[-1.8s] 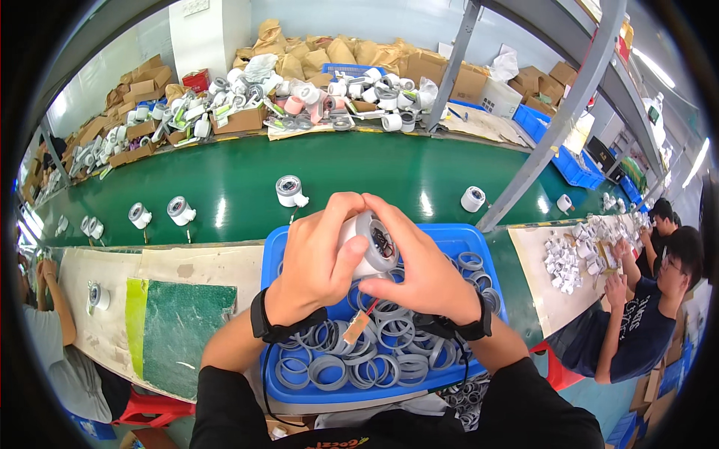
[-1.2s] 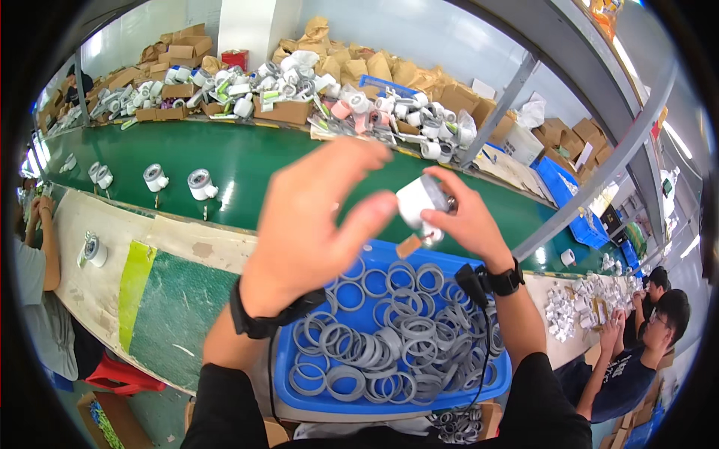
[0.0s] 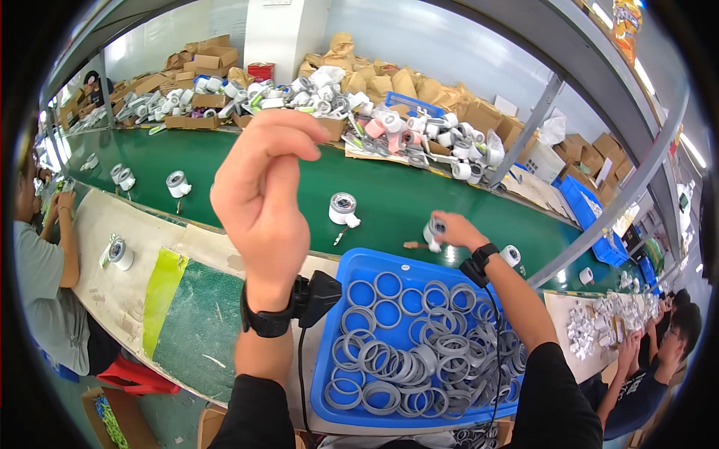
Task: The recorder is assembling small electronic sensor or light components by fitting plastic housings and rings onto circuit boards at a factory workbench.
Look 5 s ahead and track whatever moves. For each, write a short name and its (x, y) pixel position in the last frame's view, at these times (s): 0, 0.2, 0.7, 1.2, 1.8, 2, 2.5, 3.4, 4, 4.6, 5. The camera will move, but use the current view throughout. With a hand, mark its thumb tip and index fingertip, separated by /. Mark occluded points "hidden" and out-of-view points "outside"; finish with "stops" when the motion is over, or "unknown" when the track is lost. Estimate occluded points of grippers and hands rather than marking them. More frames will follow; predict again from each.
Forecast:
white round housing with circuit board: (510, 256) (510, 256) (510, 256) (510, 256) (489, 254) (467, 242) (438, 254) (443, 256) (447, 258) (434, 260) (453, 314)
gray plastic ring: (413, 301) (413, 301) (413, 301) (433, 302) (489, 254) (502, 241) (632, 288) (634, 282) (618, 282) (522, 275) (501, 319)
left hand: (285, 152)/(305, 153) (280, 170)/(295, 164) (314, 167)/(332, 172) (349, 176)/(379, 175) (399, 209)/(419, 203) (458, 281)/(477, 242) (489, 304)/(477, 223) (500, 293)/(469, 227) (500, 299)/(467, 225) (456, 279)/(467, 236) (467, 325)/(501, 283)
right hand: (431, 239)/(431, 212) (434, 244)/(429, 218) (440, 294)/(431, 273) (423, 319)/(422, 291) (491, 263)/(487, 240) (476, 256)/(481, 230) (551, 327)/(559, 239) (500, 322)/(552, 249) (509, 319)/(549, 255) (463, 300)/(488, 259) (489, 270)/(467, 267)

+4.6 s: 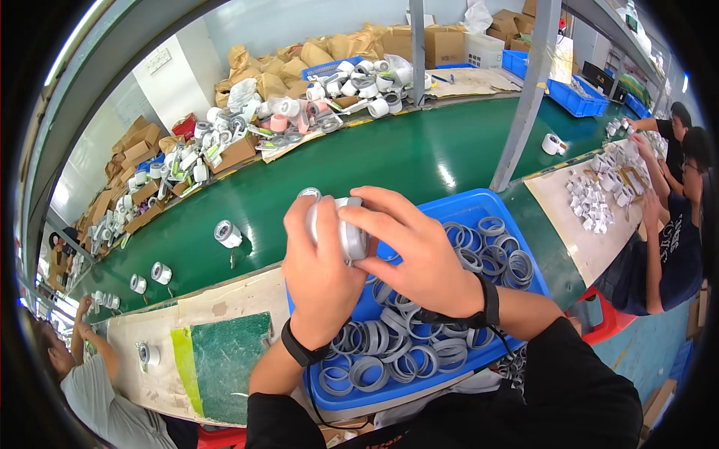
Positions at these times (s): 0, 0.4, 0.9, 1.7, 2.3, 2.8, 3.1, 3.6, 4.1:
white round housing with circuit board: (335, 229) (398, 269) (366, 192) (414, 165) stops
gray plastic ring: (354, 229) (399, 271) (362, 191) (414, 161) stops
left hand: (360, 238)/(326, 199) (404, 277)/(401, 223) (303, 232)/(281, 190) (240, 244)/(243, 241) (351, 257)/(355, 250) (375, 269)/(380, 270) (371, 268)/(375, 271) (369, 266)/(372, 269) (367, 263)/(370, 267)
right hand: (364, 261)/(346, 215) (377, 217)/(358, 223) (348, 223)/(351, 153) (397, 256)/(379, 221) (417, 289)/(399, 270) (412, 295)/(402, 283) (411, 295)/(407, 285) stops

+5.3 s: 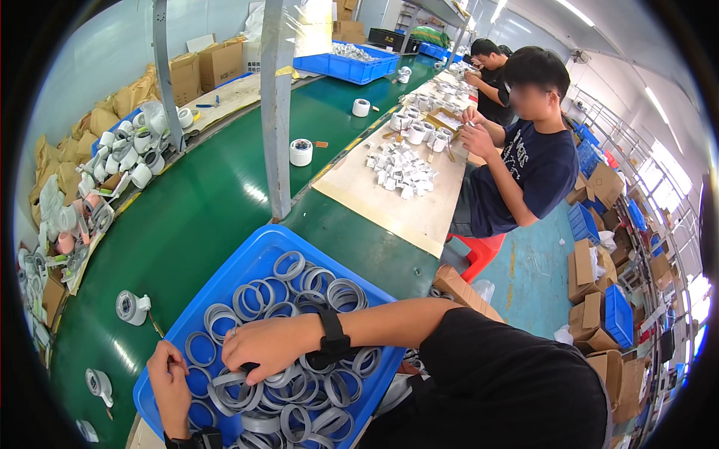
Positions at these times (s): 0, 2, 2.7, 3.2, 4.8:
left hand: (177, 367)/(178, 367) (170, 366)/(172, 364) (168, 369)/(166, 364) stops

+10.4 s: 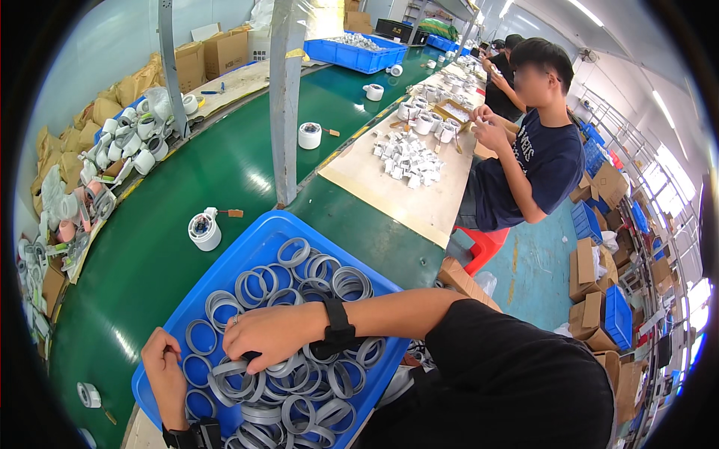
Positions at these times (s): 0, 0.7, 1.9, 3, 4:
gray plastic ring: hidden hidden (234, 331) (226, 357) (246, 362)
left hand: (170, 356)/(173, 354) (190, 340)/(191, 343) (210, 343)/(210, 339) (206, 353)/(207, 346) (216, 338)/(216, 334)

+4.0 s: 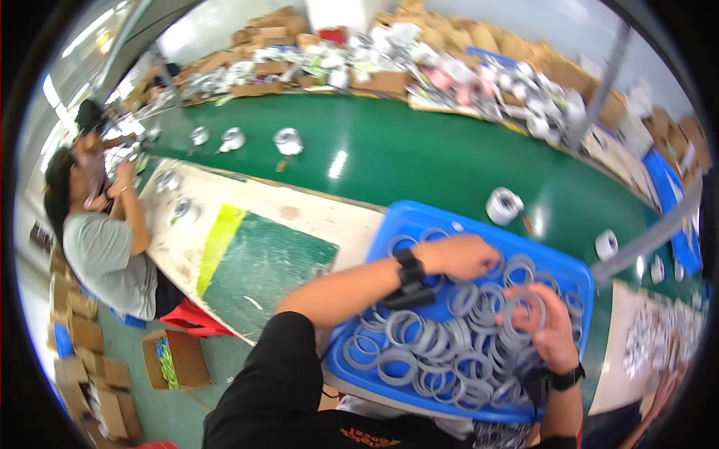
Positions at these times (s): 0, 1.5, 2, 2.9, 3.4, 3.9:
white round housing with circuit board: (503, 205) (481, 203) (482, 166) (453, 181) (456, 180) (476, 199)
gray plastic ring: (524, 313) hidden (537, 166) (562, 235) (554, 234) (491, 207)
left hand: (482, 271)/(483, 269) (436, 147)/(439, 144) (491, 212)/(470, 120) (470, 256)/(444, 116) (483, 259)/(443, 118) (488, 231)/(504, 164)
right hand: (533, 338)/(524, 283) (494, 209)/(471, 192) (500, 212)/(526, 118) (490, 295)/(603, 173) (487, 304)/(600, 189) (506, 176)/(505, 120)

